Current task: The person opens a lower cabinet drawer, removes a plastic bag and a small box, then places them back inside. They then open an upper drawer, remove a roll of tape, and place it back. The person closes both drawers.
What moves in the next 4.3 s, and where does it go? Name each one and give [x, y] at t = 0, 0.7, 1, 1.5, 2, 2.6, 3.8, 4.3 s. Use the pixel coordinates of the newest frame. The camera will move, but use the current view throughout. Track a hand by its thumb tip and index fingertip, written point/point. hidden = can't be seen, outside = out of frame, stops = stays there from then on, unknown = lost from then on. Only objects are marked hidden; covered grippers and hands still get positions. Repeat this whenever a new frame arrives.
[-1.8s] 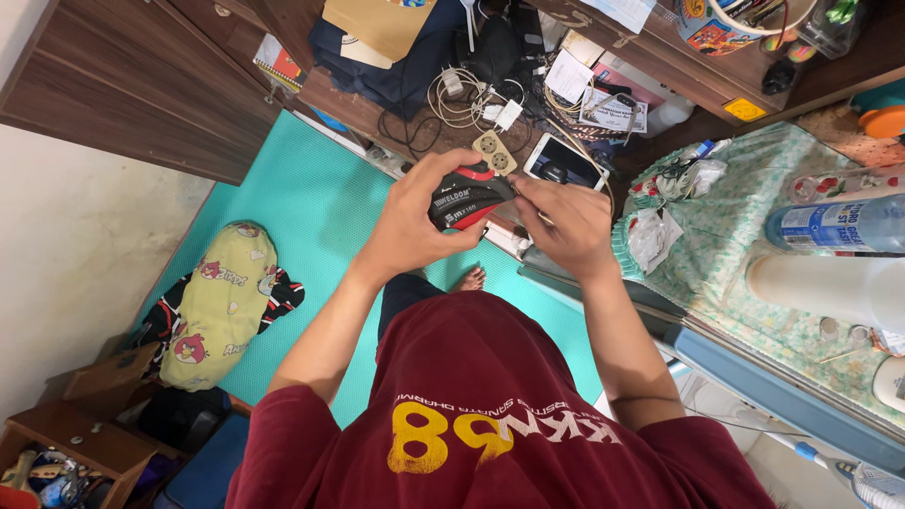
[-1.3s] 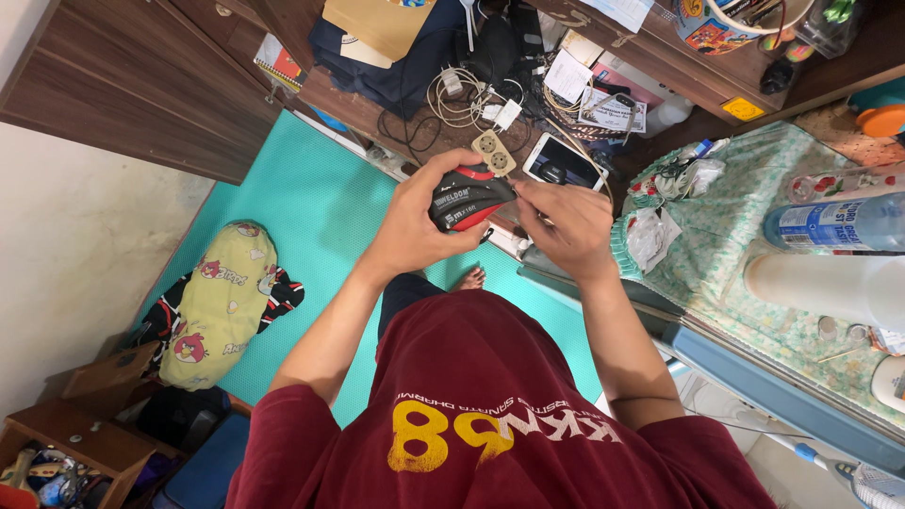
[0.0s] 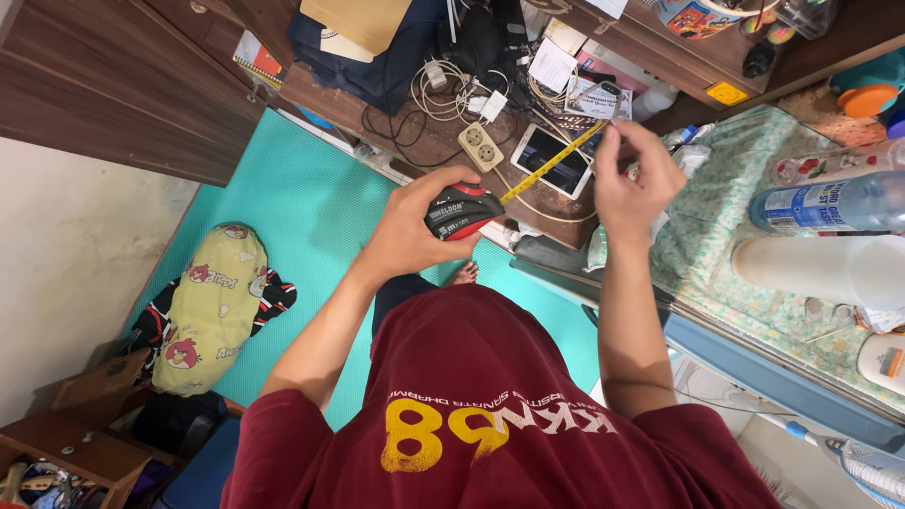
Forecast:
black and red tape measure: [461, 212] [457, 205] [448, 202] [467, 191] [513, 8] hidden hidden hidden
left hand: [475, 240]/[475, 177] [477, 226]/[466, 167] [470, 223]/[457, 166] [463, 214]/[436, 146] [419, 194]/[420, 163] [382, 179]/[383, 148] [401, 270]/[404, 258] [413, 358]/[417, 336]
right hand: [612, 128]/[616, 125] [505, 198]/[509, 193] [493, 203]/[495, 194] [479, 188]/[476, 185] outside/[519, 6] outside [456, 246]/[468, 239] [442, 364]/[449, 357]

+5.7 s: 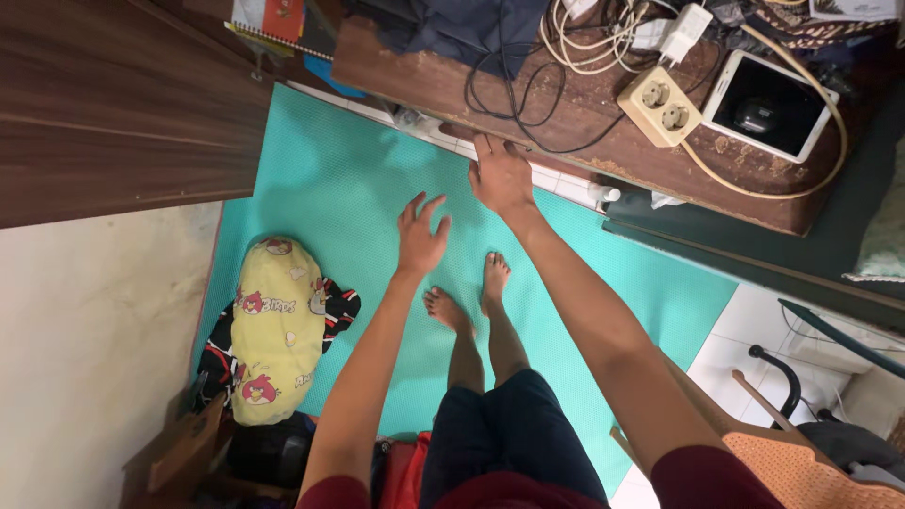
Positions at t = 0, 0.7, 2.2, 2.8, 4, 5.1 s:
brown wooden drawer: [520, 151] [447, 155] [462, 183] [457, 181] [466, 196] [464, 199]
knotted clear plastic bag of items: hidden [462, 212] [462, 212] [462, 212] [525, 202] [606, 201]
left hand: [446, 220]/[441, 197] [438, 178]/[416, 185] [450, 257]/[433, 225] [443, 257]/[426, 225] [441, 270]/[433, 233] [444, 277]/[435, 239]
right hand: [473, 167]/[480, 145] [463, 238]/[462, 200] [517, 272]/[532, 266] [509, 274]/[521, 265] [565, 213]/[570, 211] [648, 217]/[651, 220]

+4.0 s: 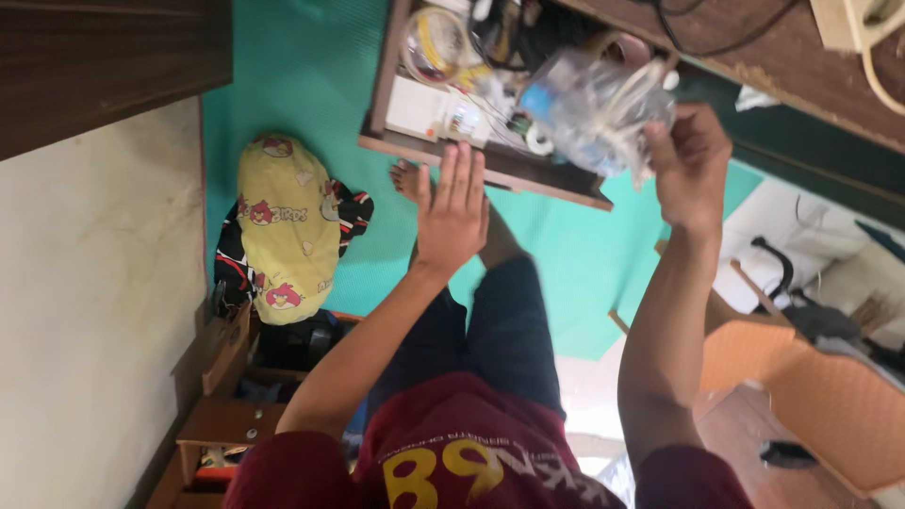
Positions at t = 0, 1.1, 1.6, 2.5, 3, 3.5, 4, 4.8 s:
brown wooden drawer: [509, 96] [520, 105] [533, 104] stops
knotted clear plastic bag of items: [597, 107] [707, 102] [726, 113] [720, 138] [714, 140] [673, 129] [573, 130] [563, 144]
left hand: [484, 196]/[474, 153] [487, 203]/[477, 160] [517, 181]/[510, 145] [497, 125]/[498, 132] [503, 127]/[509, 129] [524, 141]/[532, 127] [520, 185]/[528, 145] [520, 177]/[526, 139]
right hand: [650, 121]/[656, 118] [764, 123]/[763, 125] [771, 133]/[777, 128] [753, 166]/[764, 159] [747, 164]/[753, 159] [713, 156]/[716, 151] [620, 137]/[627, 133] [607, 140]/[615, 134]

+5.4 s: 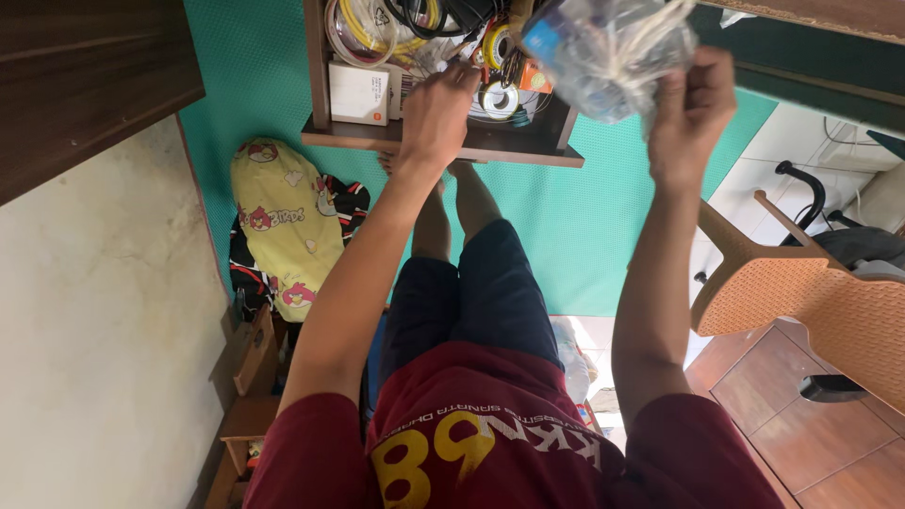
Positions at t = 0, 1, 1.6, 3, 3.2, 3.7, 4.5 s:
brown wooden drawer: [447, 68] [447, 68] [432, 52] [427, 54] [426, 56] [425, 61] [427, 67]
knotted clear plastic bag of items: [608, 54] [498, 74] [464, 74] [479, 87] stops
left hand: [456, 96]/[476, 68] [358, 122]/[304, 81] [348, 123]/[312, 104] stops
right hand: [669, 65]/[676, 61] [527, 87]/[549, 44] [488, 88]/[520, 56] [385, 86]/[385, 49] [392, 87]/[387, 51] [403, 93]/[400, 47] [427, 88]/[418, 63]

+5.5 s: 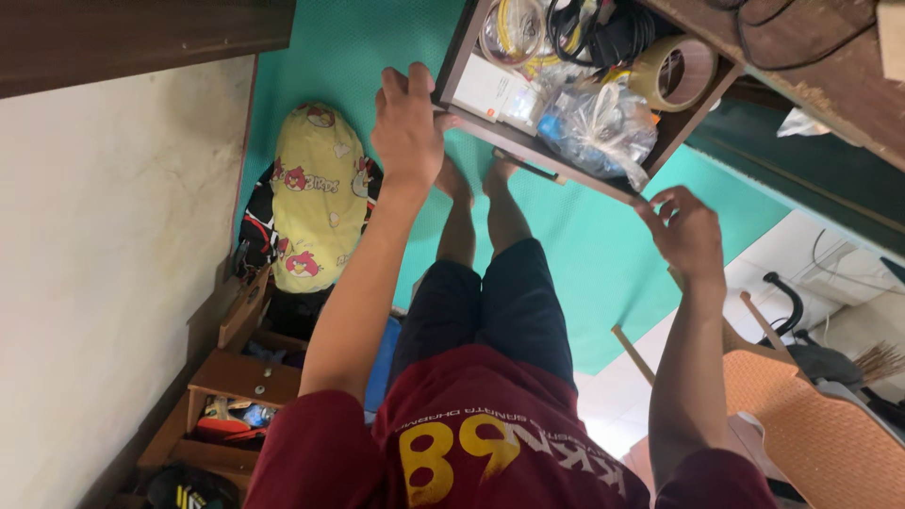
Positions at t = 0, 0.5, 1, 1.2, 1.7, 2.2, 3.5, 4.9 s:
brown wooden drawer: [577, 88] [576, 89] [554, 78] [553, 79] [542, 106] [553, 121] [537, 123] [544, 112]
left hand: [454, 119]/[426, 85] [446, 128]/[402, 83] [444, 146]/[452, 107] [494, 171]/[506, 141] [509, 165]/[521, 143] [524, 165]/[528, 146] [516, 173]/[523, 134] [528, 171]/[525, 143]
right hand: [637, 206]/[658, 201] [642, 214]/[658, 208] [622, 202]/[638, 196] [623, 204]/[638, 196] [627, 203]/[667, 155] [646, 201]/[654, 178] [620, 173]/[628, 158] [639, 199]/[655, 177]

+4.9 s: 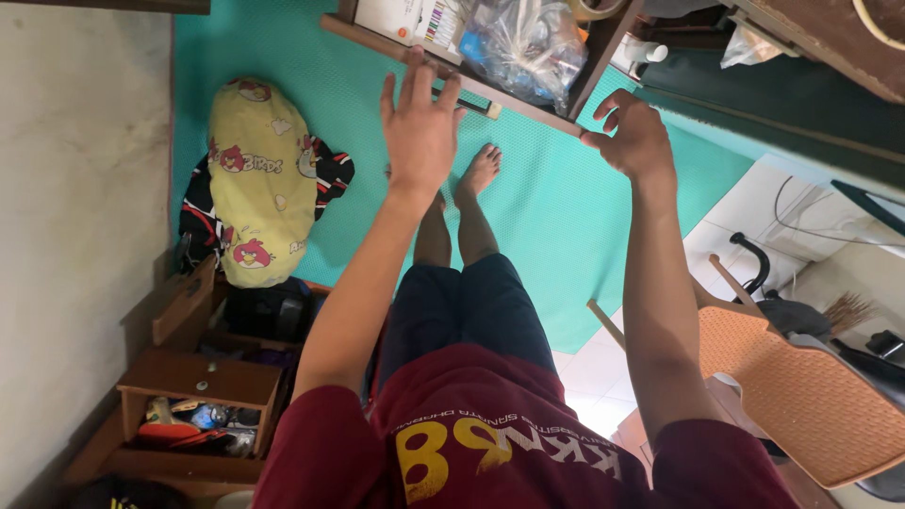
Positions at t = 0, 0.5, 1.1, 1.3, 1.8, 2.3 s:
brown wooden drawer: [478, 45] [490, 46] [494, 36] [495, 37] [496, 40] [488, 49]
left hand: [462, 112]/[455, 79] [462, 113]/[455, 83] [458, 109]/[451, 84] [451, 105]/[452, 85] [462, 113]/[454, 86] [468, 129]/[457, 85]
right hand: [586, 144]/[602, 120] [591, 145]/[595, 122] [591, 141]/[592, 125] [590, 142]/[591, 125] [589, 144]/[590, 130] [585, 147]/[587, 131]

